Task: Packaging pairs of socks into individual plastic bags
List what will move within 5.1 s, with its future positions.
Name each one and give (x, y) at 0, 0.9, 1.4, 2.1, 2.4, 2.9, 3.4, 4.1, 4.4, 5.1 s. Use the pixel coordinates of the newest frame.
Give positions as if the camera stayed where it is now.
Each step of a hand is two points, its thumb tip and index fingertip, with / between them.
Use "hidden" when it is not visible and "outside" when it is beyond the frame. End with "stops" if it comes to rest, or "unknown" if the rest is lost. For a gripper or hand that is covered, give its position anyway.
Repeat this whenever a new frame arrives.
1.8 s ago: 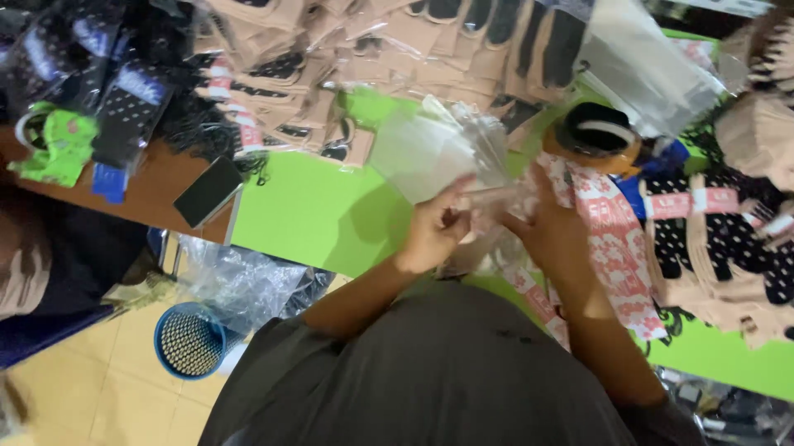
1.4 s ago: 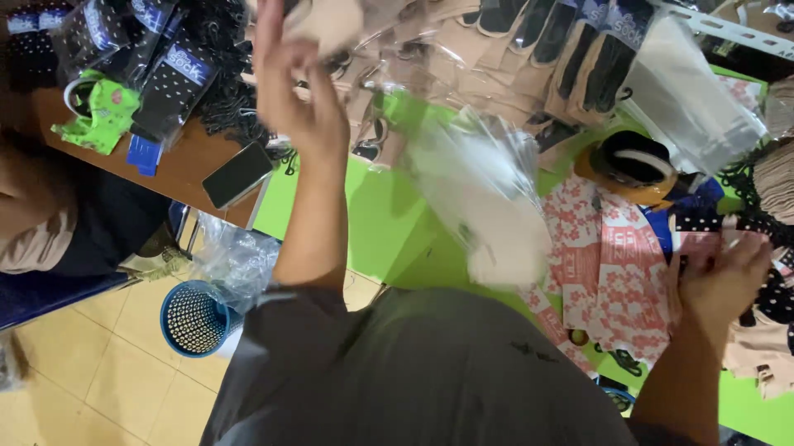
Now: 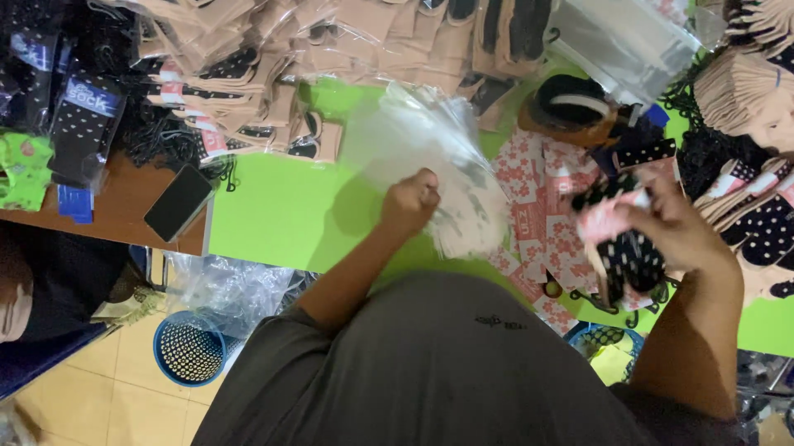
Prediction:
polka-dot sock pair with pink label: (623, 242) (516, 245) (499, 222) (492, 225) (478, 244) (477, 217) (485, 238) (409, 141) (433, 171) (476, 199)
clear plastic bag: hidden (439, 174) (487, 135) (488, 149) (475, 200) (477, 210) (487, 237) (415, 143) (438, 172) (482, 195)
left hand: (436, 192)/(436, 189) (473, 217)/(481, 205) (480, 179)/(487, 167) (494, 228)/(460, 243) (456, 200)/(497, 226) (449, 191)/(502, 250) (466, 165)/(469, 160) (344, 104)/(347, 108) (365, 106)/(366, 105) (471, 139)/(478, 132)
right hand: (619, 205)/(624, 174) (501, 218)/(519, 192) (510, 205)/(540, 162) (494, 181)/(518, 140) (485, 206)/(485, 202) (483, 242)/(474, 241) (488, 176)/(474, 156) (542, 220)/(535, 211) (496, 201)/(498, 201) (534, 142)/(547, 103)

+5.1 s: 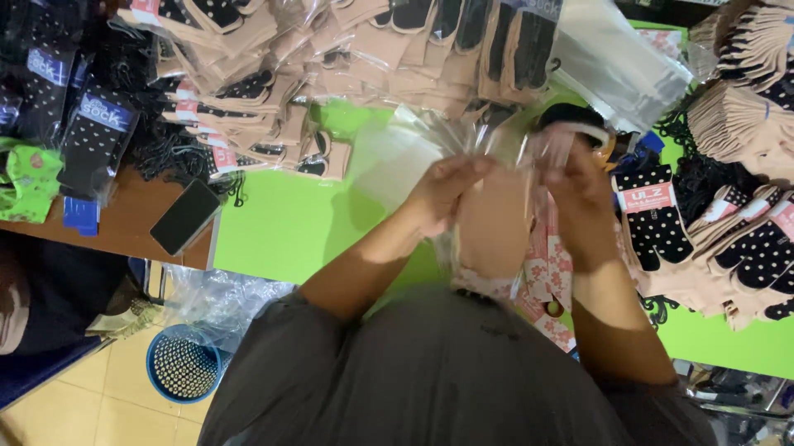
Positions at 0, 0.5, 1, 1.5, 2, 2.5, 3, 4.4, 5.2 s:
polka-dot sock pair with pink label: (493, 229) (483, 219) (479, 239) (479, 234) (491, 233) (499, 241) (215, 33) hidden hidden
polka-dot sock pair with pink label: (654, 225) (654, 225) (654, 225) (654, 225) (654, 225) (654, 225) (641, 206) (539, 259) (507, 261)
clear plastic bag: (493, 221) (483, 217) (479, 236) (479, 234) (491, 233) (499, 241) (219, 35) hidden hidden
orange and black tape dispenser: (574, 128) (574, 128) (576, 140) (594, 116) (586, 116) stops
left hand: (481, 166)/(488, 159) (463, 169)/(481, 160) (469, 201)/(479, 199) (472, 210)/(479, 199) (484, 210)/(493, 197) (500, 214)/(508, 192) (233, 56)/(236, 34) (445, 206)/(441, 204) (442, 232)/(442, 229)
right hand: (544, 172)/(557, 136) (528, 174)/(523, 170) (601, 170)/(622, 127) (595, 146)/(621, 131) (612, 160)/(617, 156) (522, 207)/(535, 156) (656, 191)/(683, 174) (530, 236)/(525, 213) (504, 241)/(500, 224)

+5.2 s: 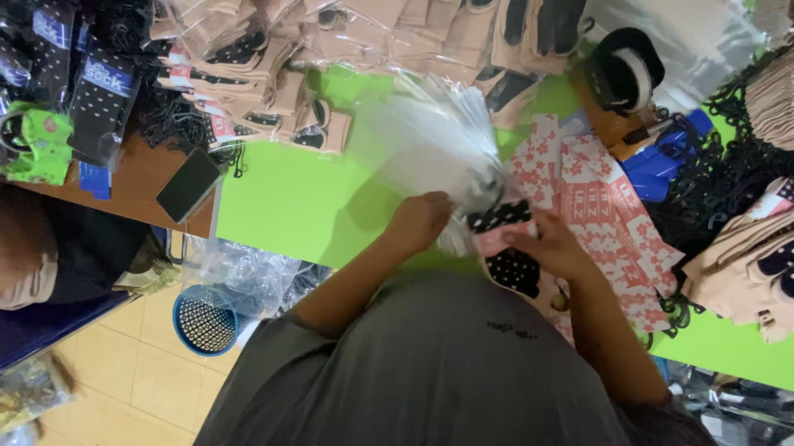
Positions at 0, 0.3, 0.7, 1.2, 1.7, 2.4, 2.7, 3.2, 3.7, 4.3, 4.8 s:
polka-dot sock pair with pink label: (511, 251) (499, 243) (541, 267) (528, 235) (531, 222) (568, 255) (548, 259) (519, 246) (517, 234) (491, 227) (515, 235)
left hand: (446, 214)/(448, 211) (458, 214)/(460, 209) (487, 205)/(491, 188) (499, 199)/(514, 183) (488, 189)/(493, 168) (465, 151)/(449, 130) (463, 163)/(450, 147) (473, 192)/(446, 171) (454, 185)/(440, 183) (450, 191)/(450, 186) (465, 184)/(463, 188)
right hand: (510, 230)/(507, 210) (487, 217)/(497, 193) (524, 245)/(526, 205) (532, 211)/(556, 178) (540, 216)/(555, 181) (575, 239)/(576, 208) (550, 243)/(553, 211) (521, 225)/(522, 194) (522, 221)/(523, 194) (484, 208)/(495, 183) (513, 214)/(525, 183)

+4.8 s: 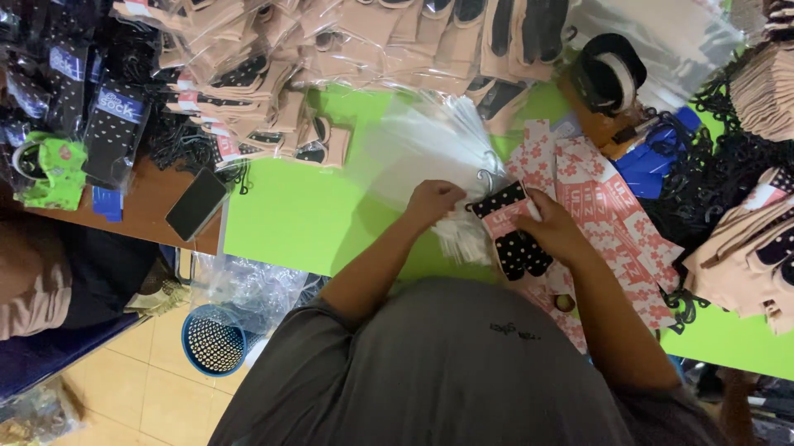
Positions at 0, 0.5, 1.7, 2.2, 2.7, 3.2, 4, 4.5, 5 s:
polka-dot sock pair with pink label: (514, 235) (528, 235) (499, 225) (506, 235) (492, 233) (489, 259) (481, 230) (493, 239) (458, 203)
clear plastic bag: hidden hidden (465, 154) (502, 147) (483, 182) (479, 215) (481, 230) (493, 237) (460, 200)
left hand: (464, 189)/(462, 193) (461, 189)/(461, 190) (482, 188)/(474, 173) (504, 199)/(497, 178) (470, 239)/(483, 230) (451, 204)/(515, 251) (446, 164)/(455, 161) (476, 177)/(475, 172) (404, 136)/(407, 131)
right hand: (512, 215)/(522, 185) (519, 219)/(526, 192) (508, 209)/(525, 175) (515, 211)/(552, 151) (494, 190)/(504, 178) (492, 232)/(484, 218) (497, 218)/(477, 203) (484, 186)/(477, 166) (510, 219)/(508, 218)

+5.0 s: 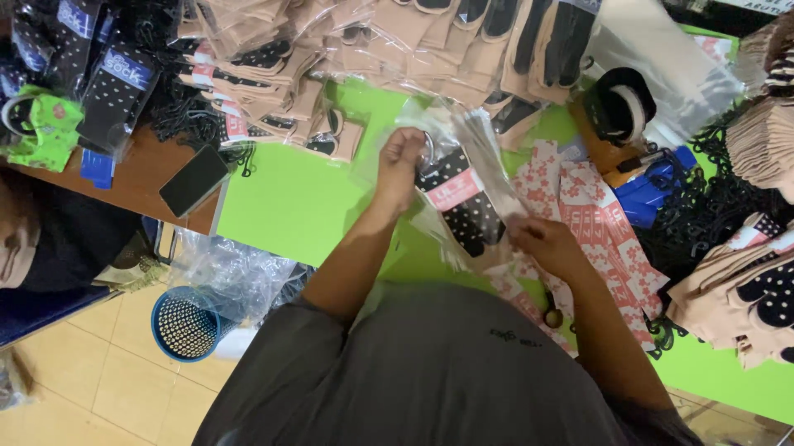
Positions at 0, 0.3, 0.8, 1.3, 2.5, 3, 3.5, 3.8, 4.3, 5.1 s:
polka-dot sock pair with pink label: (465, 211) (476, 192) (503, 222) (493, 237) (446, 202) hidden hidden hidden hidden hidden
polka-dot sock pair with pink label: hidden hidden hidden hidden hidden hidden hidden (756, 271) (536, 273) (516, 258)
clear plastic bag: (468, 208) (476, 192) (503, 215) (493, 234) (446, 202) hidden hidden hidden hidden hidden
left hand: (421, 139)/(424, 134) (415, 132)/(416, 113) (494, 177)/(500, 176) (470, 203)/(482, 200) (418, 195)/(429, 172) unknown
right hand: (514, 232)/(510, 231) (567, 231)/(556, 230) (562, 178)/(562, 156) (539, 204)/(529, 205) (513, 193)/(536, 164) unknown

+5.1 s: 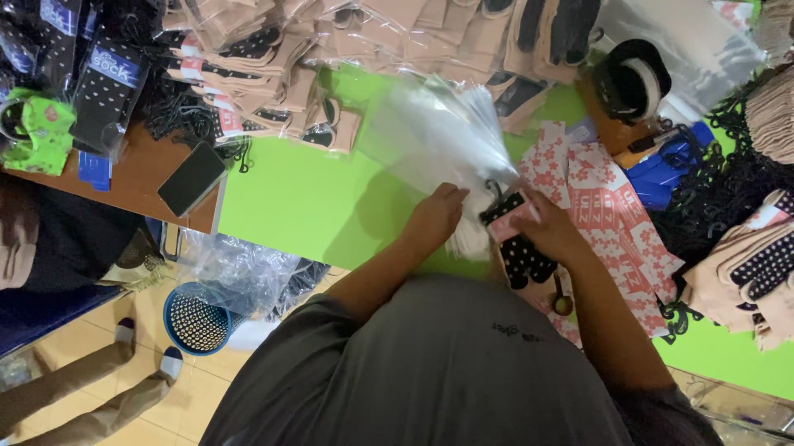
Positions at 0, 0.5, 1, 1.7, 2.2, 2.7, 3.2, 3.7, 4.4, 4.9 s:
polka-dot sock pair with pink label: (521, 245) (496, 227) (539, 225) (524, 255) (510, 229) (509, 221) (512, 211) (496, 246) (488, 232) (501, 227)
clear plastic bag: hidden hidden hidden (451, 145) (458, 144) (492, 138) (519, 127) (486, 180) (488, 219) (501, 227)
left hand: (461, 201)/(466, 190) (484, 193)/(491, 181) (449, 175)/(444, 168) (476, 199)/(480, 190) (496, 191)/(504, 175) (503, 181)/(501, 160) (516, 206)/(520, 180) (466, 188)/(503, 217) (451, 206)/(507, 263) (476, 172)/(478, 160)
right hand: (504, 222)/(518, 187) (496, 206)/(519, 175) (538, 215)/(545, 185) (516, 235)/(522, 201) (512, 204)/(535, 177) (520, 201)/(557, 158) (524, 199)/(583, 139) (495, 207)/(493, 200) (493, 267)/(490, 267) (501, 176)/(480, 147)

